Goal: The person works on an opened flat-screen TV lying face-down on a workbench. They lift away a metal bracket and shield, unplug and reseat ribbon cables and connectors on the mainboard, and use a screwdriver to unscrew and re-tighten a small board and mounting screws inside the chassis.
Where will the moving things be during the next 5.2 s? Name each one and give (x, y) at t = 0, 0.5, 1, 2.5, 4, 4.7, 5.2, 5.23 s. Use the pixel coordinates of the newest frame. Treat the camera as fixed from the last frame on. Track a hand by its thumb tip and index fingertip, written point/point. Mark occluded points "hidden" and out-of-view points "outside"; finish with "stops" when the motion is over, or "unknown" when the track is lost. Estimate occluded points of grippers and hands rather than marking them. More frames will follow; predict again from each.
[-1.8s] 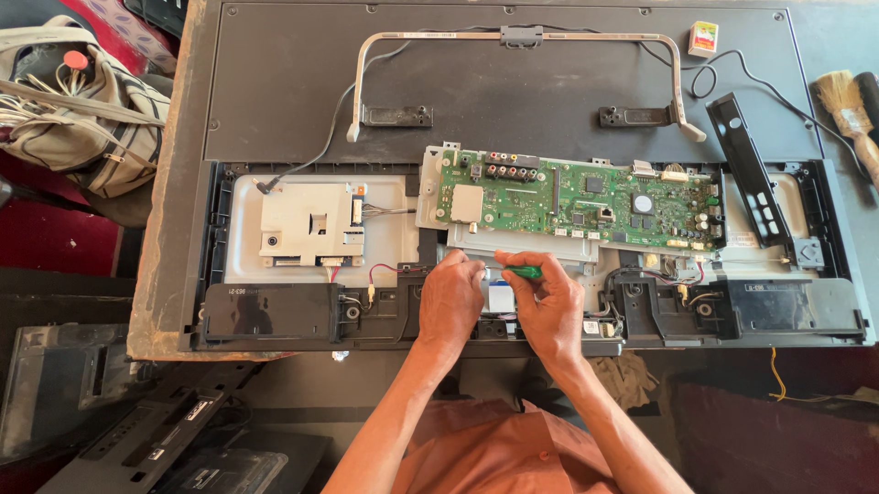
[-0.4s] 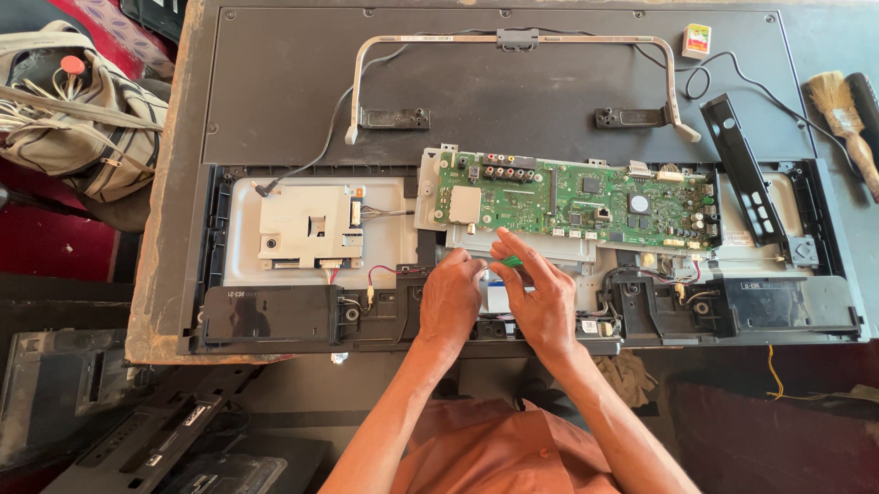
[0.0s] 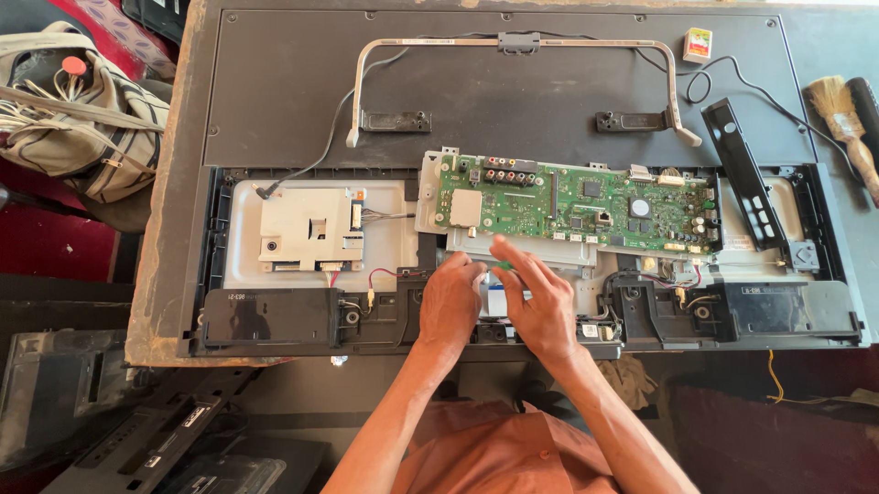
right hand: (501, 270)/(501, 233) (508, 266)/(513, 235) (515, 265)/(526, 231) (511, 268)/(522, 234) (510, 266)/(517, 231) (507, 267)/(513, 232) (504, 268)/(505, 227) (502, 268)/(503, 230)

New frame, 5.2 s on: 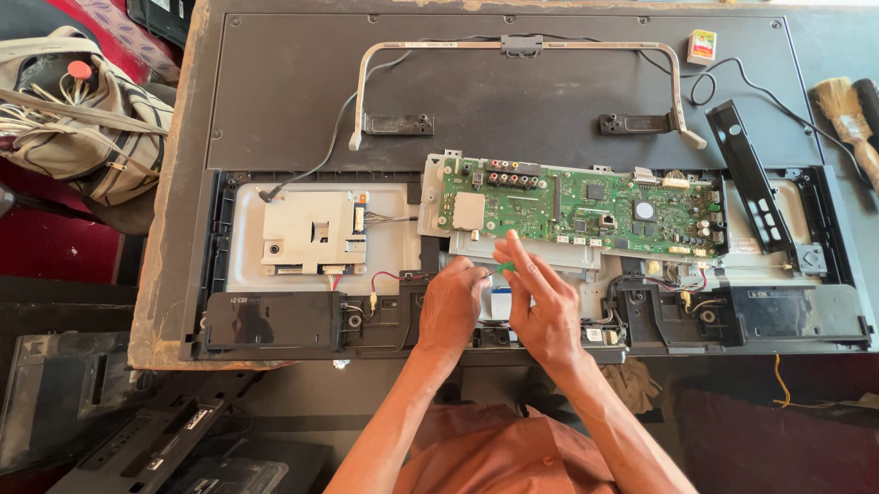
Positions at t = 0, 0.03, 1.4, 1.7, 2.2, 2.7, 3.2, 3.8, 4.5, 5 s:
right hand: (507, 272)/(509, 231) (505, 272)/(506, 233) (515, 278)/(520, 248) (514, 277)/(522, 247) (514, 276)/(521, 246) (512, 274)/(518, 244) (511, 274)/(518, 242) (510, 275)/(516, 243) (503, 276)/(502, 245) (516, 271)/(520, 241)

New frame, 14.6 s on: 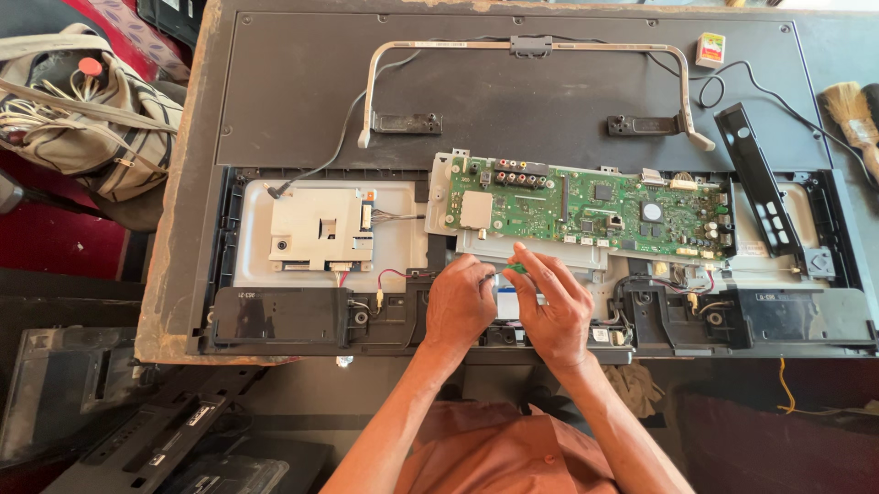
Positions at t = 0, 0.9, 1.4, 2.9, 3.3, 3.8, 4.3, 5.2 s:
green-handled screwdriver: (508, 269) (506, 270) (510, 269) (510, 269) (539, 265) (588, 268) (576, 271) (544, 278)
left hand: (488, 281)/(493, 271) (488, 279)/(492, 271) (489, 275)/(494, 273) (487, 278)/(494, 271) (484, 273)/(491, 263) (478, 263)/(487, 248) (497, 288)/(499, 276) (509, 290)/(507, 284)
right hand: (510, 270)/(517, 245) (507, 271)/(516, 245) (512, 270)/(518, 245) (511, 270)/(520, 244) (539, 267)/(555, 238) (591, 266)/(615, 237) (581, 271)/(607, 240) (549, 277)/(570, 246)

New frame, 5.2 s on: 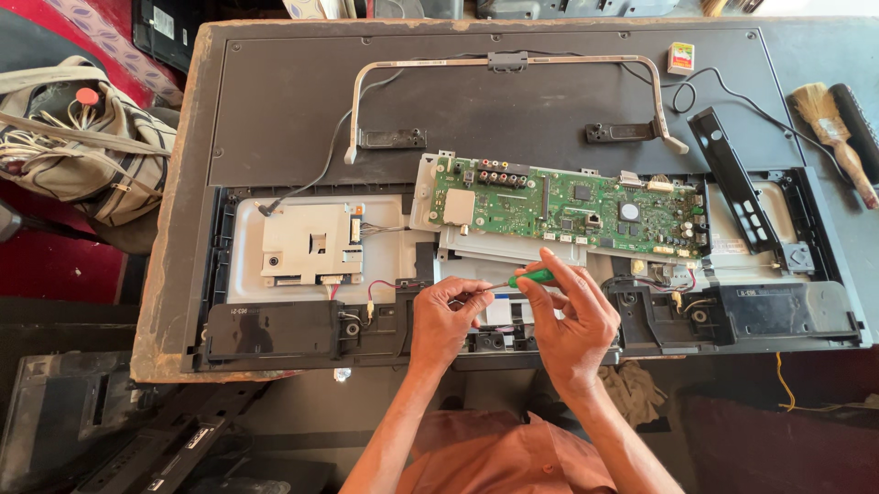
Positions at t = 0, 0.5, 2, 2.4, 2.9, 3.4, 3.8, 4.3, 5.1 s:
green-handled screwdriver: (519, 280) (518, 282) (498, 276) (496, 276) (497, 276) (493, 278) stops
left hand: (492, 295)/(490, 288) (488, 294)/(488, 285) (456, 303)/(471, 266) (458, 303)/(475, 269) stops
right hand: (524, 279)/(541, 248) (524, 281)/(539, 250) (502, 278)/(508, 248) (500, 277)/(506, 248) (500, 278)/(504, 249) (500, 279)/(500, 250) (491, 283)/(495, 253) stops

